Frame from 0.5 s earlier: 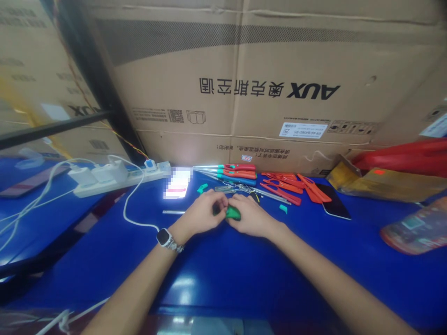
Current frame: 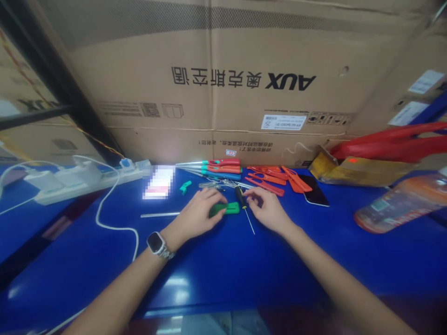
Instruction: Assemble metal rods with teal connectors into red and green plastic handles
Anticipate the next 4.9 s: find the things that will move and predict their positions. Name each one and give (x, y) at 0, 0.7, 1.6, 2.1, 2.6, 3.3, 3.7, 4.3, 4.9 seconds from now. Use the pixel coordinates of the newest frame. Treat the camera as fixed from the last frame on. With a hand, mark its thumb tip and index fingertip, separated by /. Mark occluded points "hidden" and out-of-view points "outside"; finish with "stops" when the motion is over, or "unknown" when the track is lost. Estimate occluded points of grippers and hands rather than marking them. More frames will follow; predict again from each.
black and yellow screwdriver: (243, 203) (233, 179) (220, 176) (238, 176) (236, 177) (234, 178) (233, 177) (236, 177) (232, 178)
left hand: (224, 210)/(226, 205) (210, 193)/(209, 196) (193, 190)/(197, 189) (211, 198)/(209, 197) (210, 196)/(210, 199) (211, 198)/(212, 201) (215, 198)/(214, 203) (225, 211)/(225, 203) (224, 211)/(224, 203)
right hand: (250, 200)/(243, 196) (230, 180)/(236, 186) (209, 177)/(217, 177) (228, 176)/(234, 177) (225, 176)/(231, 178) (225, 177)/(231, 178) (223, 180)/(228, 176) (227, 180)/(233, 178) (223, 181)/(228, 178)

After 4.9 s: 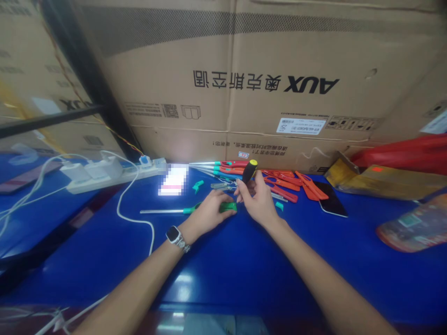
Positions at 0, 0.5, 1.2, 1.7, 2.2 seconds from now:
right hand: (237, 182)/(242, 179) (237, 183)/(242, 181) (235, 183)/(237, 181) (231, 185)/(234, 182) (233, 184)/(230, 184)

